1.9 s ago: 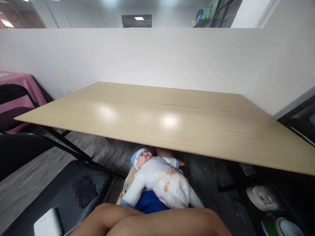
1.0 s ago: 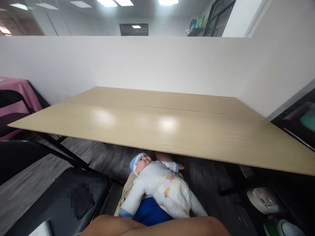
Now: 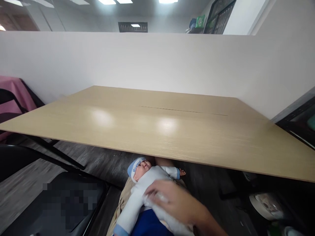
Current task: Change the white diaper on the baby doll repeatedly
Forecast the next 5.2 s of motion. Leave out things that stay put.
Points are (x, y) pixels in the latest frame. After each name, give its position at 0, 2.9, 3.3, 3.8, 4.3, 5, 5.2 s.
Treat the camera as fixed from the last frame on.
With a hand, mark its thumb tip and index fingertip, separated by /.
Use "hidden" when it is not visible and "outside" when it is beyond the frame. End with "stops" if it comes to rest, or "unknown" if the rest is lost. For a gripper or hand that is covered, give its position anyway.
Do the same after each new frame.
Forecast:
baby doll in white outfit: (160, 192) (152, 197) (150, 200) (147, 200) (148, 199) (150, 199) (147, 204)
white diaper with orange print: (176, 216) (179, 172) (169, 173) (171, 177) stops
left hand: (179, 192)/(185, 186) (184, 206)/(182, 205) outside/(177, 217) outside/(175, 213) (181, 220)/(177, 216) (165, 232)/(168, 214) (122, 209)/(121, 198)

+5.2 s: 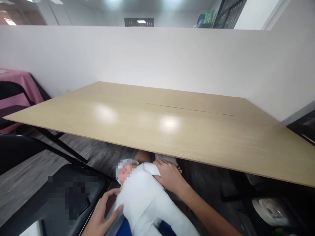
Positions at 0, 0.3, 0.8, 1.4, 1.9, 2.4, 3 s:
baby doll in white outfit: (147, 200) (141, 206) (171, 190) (175, 151) (171, 123) (173, 111) (173, 109)
left hand: (122, 203)/(122, 192) (122, 225)/(124, 206) (136, 187)/(138, 170) (151, 135)/(144, 133) (156, 115)/(149, 115) (158, 106)/(152, 105) (155, 106)/(151, 104)
right hand: (154, 173)/(153, 168) (149, 177)/(149, 170) (195, 166)/(188, 155) (200, 146)/(204, 146) (189, 121)/(192, 121) (188, 111)/(192, 112) (190, 110)/(191, 109)

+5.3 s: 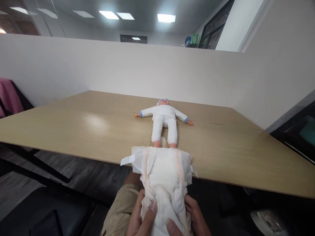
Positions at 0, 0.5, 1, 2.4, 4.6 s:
baby doll in white outfit: (165, 117) (165, 117) (165, 117) (164, 115) (162, 109)
white diaper with orange print: (165, 190) (164, 191) (162, 190) (164, 175) hidden
left hand: (154, 202)/(156, 189) (156, 198)/(158, 197) (158, 210)/(156, 200) (167, 148)/(172, 147) (173, 119)/(179, 109)

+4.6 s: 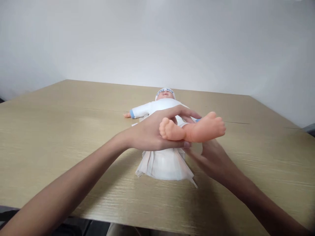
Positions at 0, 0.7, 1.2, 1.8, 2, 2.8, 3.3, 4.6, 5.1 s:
baby doll in white outfit: (165, 113) (165, 121) stops
white diaper with orange print: hidden (165, 152) (165, 152) (165, 147) (168, 136) (168, 128) (169, 131) (166, 132) (166, 131)
left hand: (191, 145)/(203, 121) (135, 162)/(153, 157) (137, 163)/(153, 162) (151, 153)/(154, 149) (158, 127)/(157, 128) (162, 107)/(156, 118) (168, 106)/(172, 105) (187, 130)/(182, 120) (187, 130)/(183, 118)

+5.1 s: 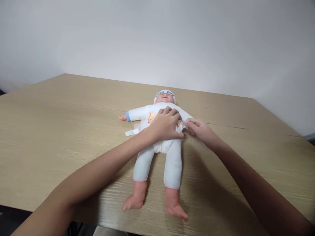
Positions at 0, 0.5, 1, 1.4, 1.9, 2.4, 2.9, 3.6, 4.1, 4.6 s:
left hand: (183, 134)/(180, 121) (181, 134)/(184, 117) (138, 124)/(141, 119) (137, 130)/(132, 132) (154, 112)/(149, 122) (152, 115)/(150, 118) (151, 113)/(151, 116) (177, 130)/(175, 120) (178, 133)/(177, 119) (179, 133)/(177, 118)
right hand: (182, 121)/(189, 129) (177, 137)/(173, 124) (174, 137)/(169, 122) (148, 123)/(148, 120) (146, 124)/(145, 111) (155, 115)/(151, 107) (181, 122)/(185, 122) (181, 122)/(185, 129) (174, 118)/(180, 125) (176, 133)/(173, 121)

